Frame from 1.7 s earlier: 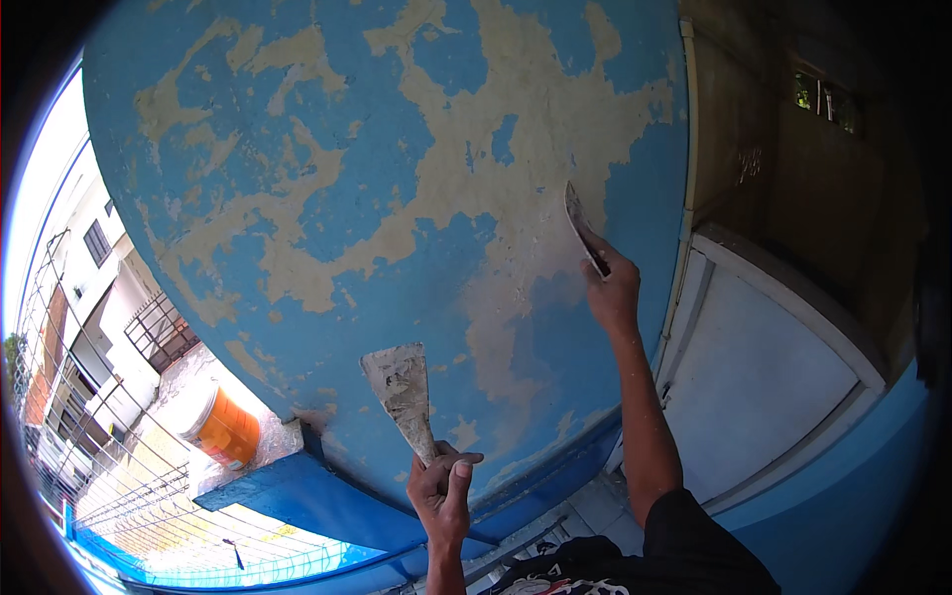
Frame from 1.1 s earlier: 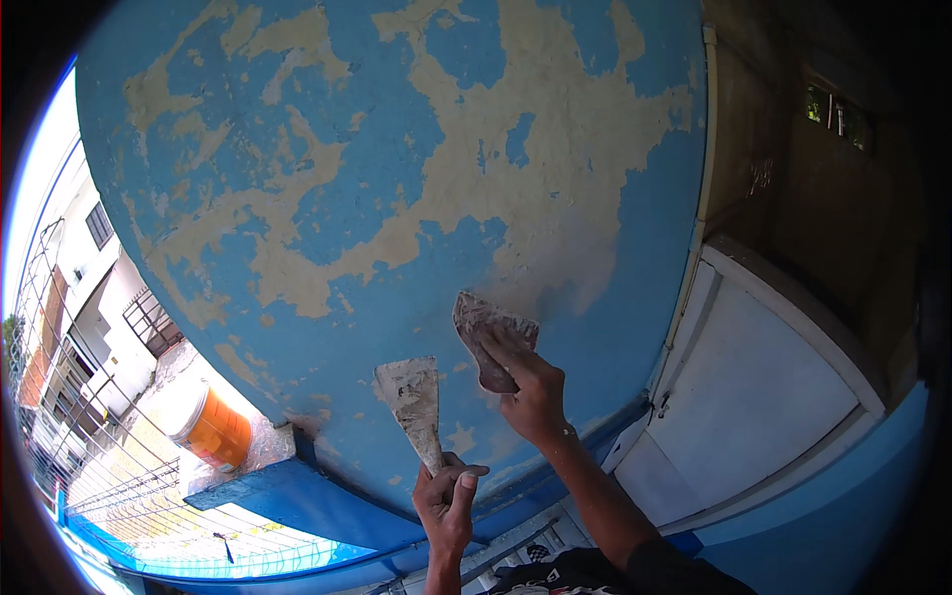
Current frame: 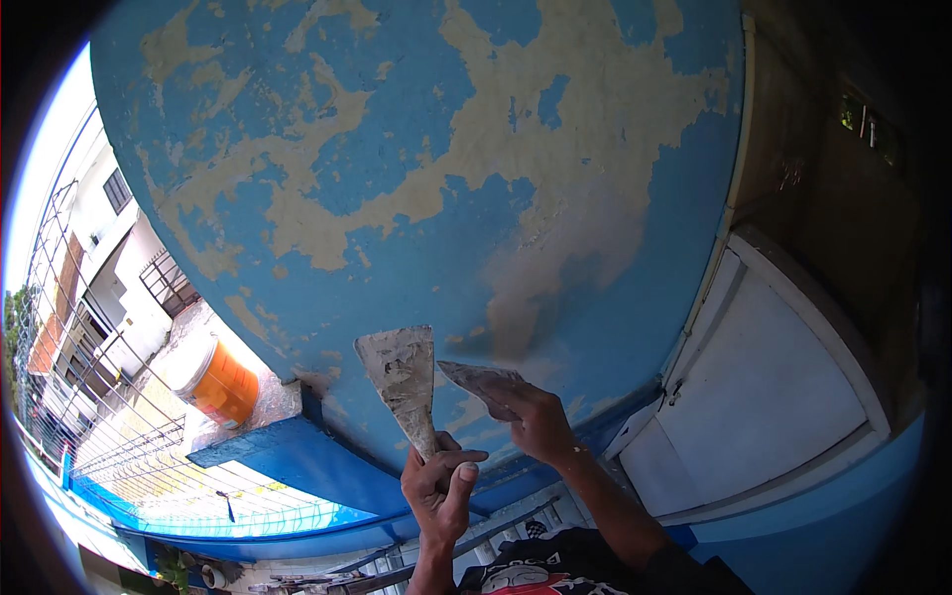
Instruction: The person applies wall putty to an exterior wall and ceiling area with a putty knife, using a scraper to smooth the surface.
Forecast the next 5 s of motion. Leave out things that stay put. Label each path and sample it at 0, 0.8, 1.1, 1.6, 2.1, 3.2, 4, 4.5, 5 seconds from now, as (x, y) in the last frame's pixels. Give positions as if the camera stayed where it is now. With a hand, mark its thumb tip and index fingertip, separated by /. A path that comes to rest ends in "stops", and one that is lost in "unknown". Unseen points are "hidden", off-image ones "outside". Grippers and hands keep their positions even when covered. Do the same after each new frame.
metal putty knife with long pale handle: (408, 394) (369, 428) (332, 454) (403, 444) (474, 452) (451, 449) (475, 457) (341, 459) (139, 421)
wide red plastic scraper smeared with putty: (485, 382) (498, 336) (628, 252) (507, 413) (542, 418) (543, 422) (511, 420) (525, 438) (405, 462)
left hand: (474, 466)/(475, 456) (448, 489)/(446, 473) (405, 508)/(411, 495) (432, 498)/(417, 480) (464, 489)/(468, 481) (443, 488)/(437, 475) (454, 498)/(472, 490) (354, 510)/(361, 497) (188, 406)/(186, 418)
right hand: (517, 399)/(495, 362) (511, 381)/(495, 338) (629, 282)/(628, 248) (521, 435)/(516, 404) (560, 428)/(538, 407) (565, 419)/(563, 412) (528, 429)/(512, 416) (543, 441)/(542, 435) (435, 445)/(437, 438)

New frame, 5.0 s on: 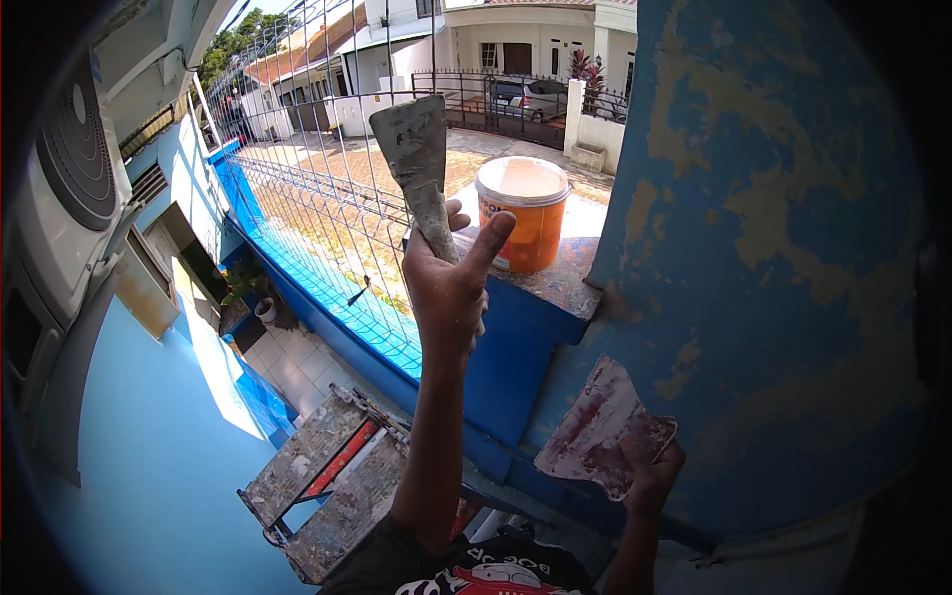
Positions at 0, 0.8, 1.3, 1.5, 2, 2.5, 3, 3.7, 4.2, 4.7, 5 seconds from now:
metal putty knife with long pale handle: (419, 176) (417, 106) (354, 283) (353, 303) (336, 301) (233, 286) (252, 292) (441, 369) (499, 394) (547, 421) (536, 440)
wide red plastic scraper smeared with putty: (602, 430) (597, 440) (530, 454) (501, 465) (504, 492) (390, 481) (360, 484) stops
orange Nippon Paint putty tub: (521, 216) (491, 215) (447, 399) (436, 398) (425, 377) (339, 367) (355, 391) (490, 492) (504, 497) (473, 488) (444, 514)
left hand: (505, 216)/(468, 217) (452, 179)/(437, 189) (395, 374)/(383, 378) (393, 385)/(383, 389) (379, 367)/(369, 378) (284, 350)/(282, 352) (293, 363)/(294, 358) (451, 459)/(438, 446) (433, 429)/(469, 450) (472, 464)/(508, 452) (453, 473)/(480, 464)
right hand: (629, 439)/(634, 434) (622, 445)/(629, 430) (537, 481)/(534, 470) (519, 486)/(516, 470) (543, 495)/(543, 479) (404, 468)/(411, 440) (428, 449)/(438, 416) (460, 541)/(563, 463) (486, 539)/(588, 474) (471, 545)/(561, 464) (536, 501)/(509, 478)

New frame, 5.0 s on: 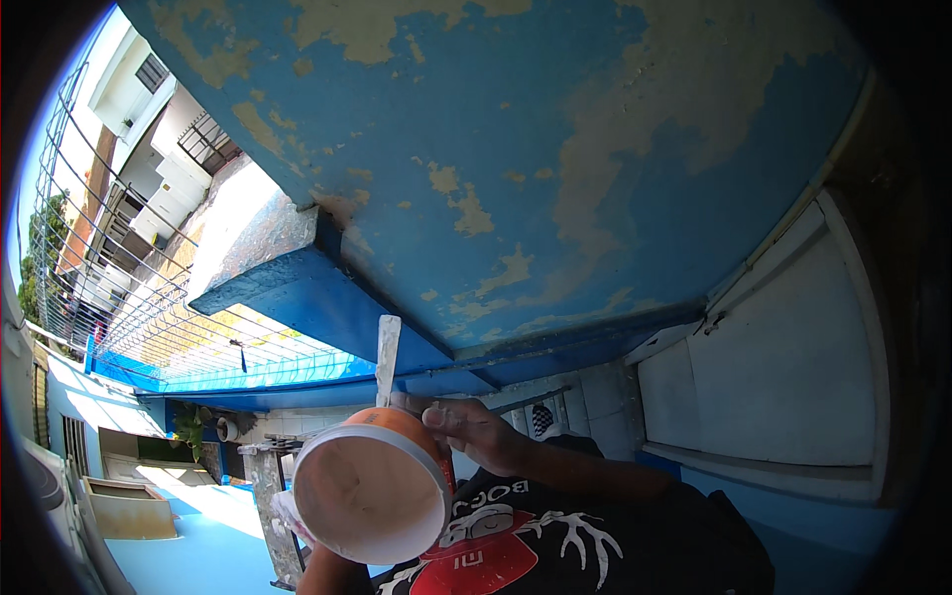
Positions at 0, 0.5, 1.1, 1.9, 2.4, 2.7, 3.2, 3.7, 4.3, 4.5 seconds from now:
metal putty knife with long pale handle: (387, 369) (522, 318) (494, 415) (465, 392) (378, 401) (375, 390) (368, 404) (367, 409) (401, 377) (402, 370)
orange Nippon Paint putty tub: (375, 486) (460, 496) (404, 431) (364, 425) (358, 412) (355, 407) (361, 410) (345, 401) (352, 415) (352, 423)
left hand: (341, 451)/(368, 423) (405, 445)/(454, 439) (323, 405)/(382, 391) (286, 430)/(340, 393) (278, 417)/(333, 376) (277, 415)/(335, 371) (279, 416)/(336, 374) (272, 413)/(328, 371) (278, 409)/(327, 383) (271, 414)/(325, 382)
right hand: (427, 422)/(400, 416) (530, 305)/(499, 305) (577, 423)/(536, 395) (411, 426)/(413, 397) (394, 407)/(397, 379) (405, 374)/(385, 350) (413, 400)/(385, 373) (381, 417)/(359, 400) (366, 406)/(346, 389) (377, 407)/(349, 390)

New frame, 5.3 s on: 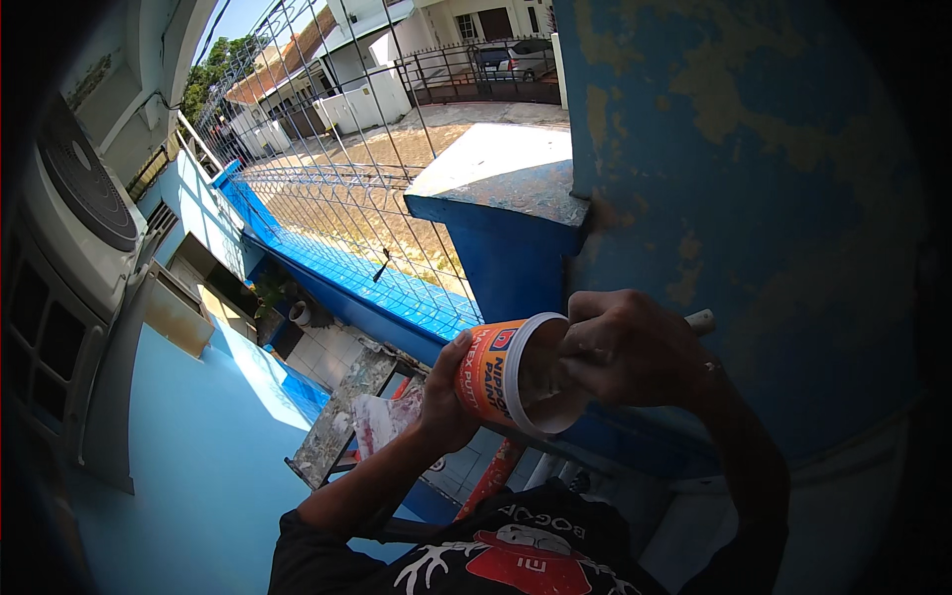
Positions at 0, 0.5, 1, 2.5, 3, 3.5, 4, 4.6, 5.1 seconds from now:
metal putty knife with long pale handle: (573, 364) (582, 330) (596, 249) (683, 292) (667, 342) (658, 341) (618, 344) (618, 366) (629, 378)
wide red plastic scraper smeared with putty: (385, 421) (385, 421) (385, 421) (385, 421) (385, 421) (385, 421) (389, 449) (393, 445) (377, 358)
orange Nippon Paint putty tub: (518, 373) (504, 349) (491, 297) (477, 146) stops
left hand: (452, 332)/(508, 338) (431, 315)/(512, 318) (424, 279)/(526, 273) (482, 163)/(443, 157) (481, 188)/(448, 177) (373, 383)/(412, 337) (399, 457)/(445, 419) (403, 460)/(446, 409) (331, 383)/(320, 361)
right hand: (568, 363)/(581, 354) (616, 327)/(615, 312) (627, 248)/(633, 251) (707, 309)/(702, 311) (693, 361)/(686, 360) (676, 361)/(676, 361) (641, 358)/(643, 354) (643, 384)/(645, 382) (644, 392)/(645, 389)

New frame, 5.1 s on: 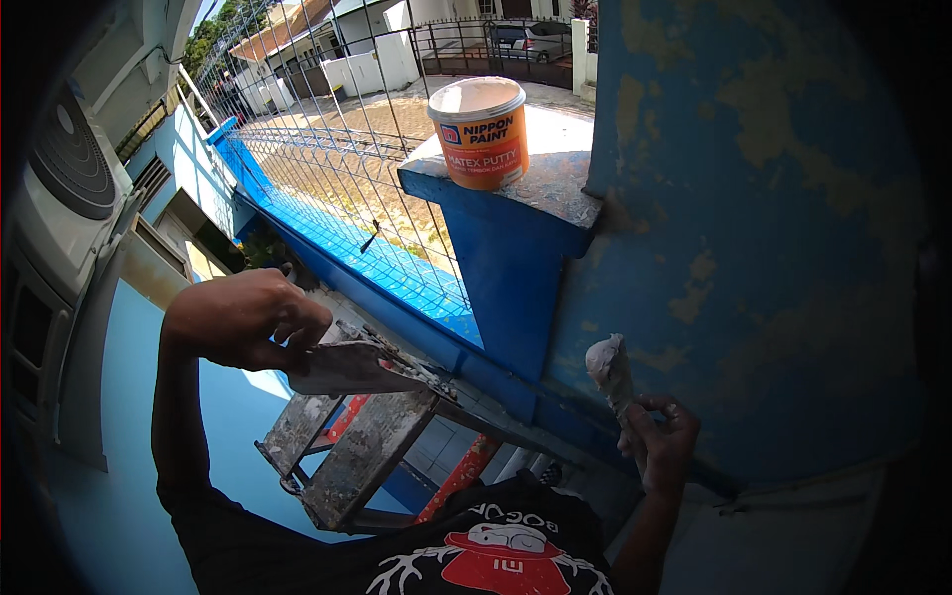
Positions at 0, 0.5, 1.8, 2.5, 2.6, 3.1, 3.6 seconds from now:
metal putty knife with long pale handle: (619, 393) (695, 405) (682, 434) (652, 408) (642, 414) (650, 399) (605, 219)
wide red plastic scraper smeared with putty: (350, 369) (602, 380) (613, 412) (607, 389) (606, 378) (607, 361) (361, 236)
left hand: (301, 377)/(290, 353) (520, 363)/(564, 350) (579, 413)/(611, 397) (574, 389)/(606, 373) (574, 382)/(606, 365) (572, 356)/(599, 340) (365, 256)/(409, 230)
right hand: (633, 409)/(634, 406) (681, 439)/(701, 425) (702, 455)/(701, 452) (657, 414)/(646, 388) (647, 418)/(635, 395) (655, 403)/(650, 380) (607, 250)/(624, 196)

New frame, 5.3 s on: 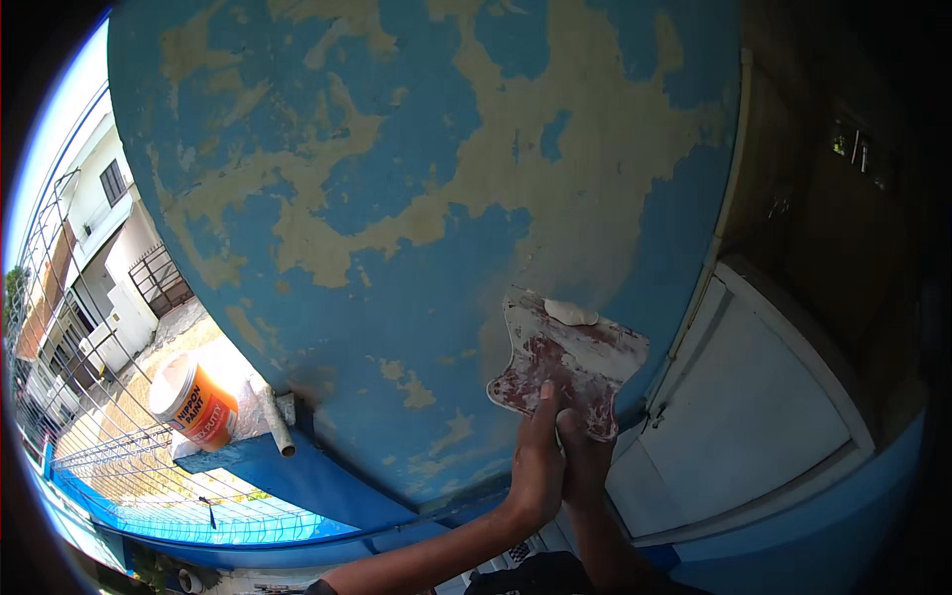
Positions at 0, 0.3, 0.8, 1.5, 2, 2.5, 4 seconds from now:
wide red plastic scraper smeared with putty: (565, 361) (627, 315) (640, 259) (651, 37) (733, 135) (652, 154) (738, 169)
left hand: (534, 395)/(555, 390) (628, 435)/(597, 375) (561, 460)/(555, 446) (562, 479)/(563, 476) (538, 458)/(537, 452) (473, 449)/(482, 429) (393, 264)/(359, 221)
right hand: (562, 421)/(558, 385) (675, 314)/(668, 299) (664, 247)/(658, 245) (673, 12)/(666, 18) (737, 132)/(738, 125) (674, 187)/(647, 154) (740, 176)/(735, 166)

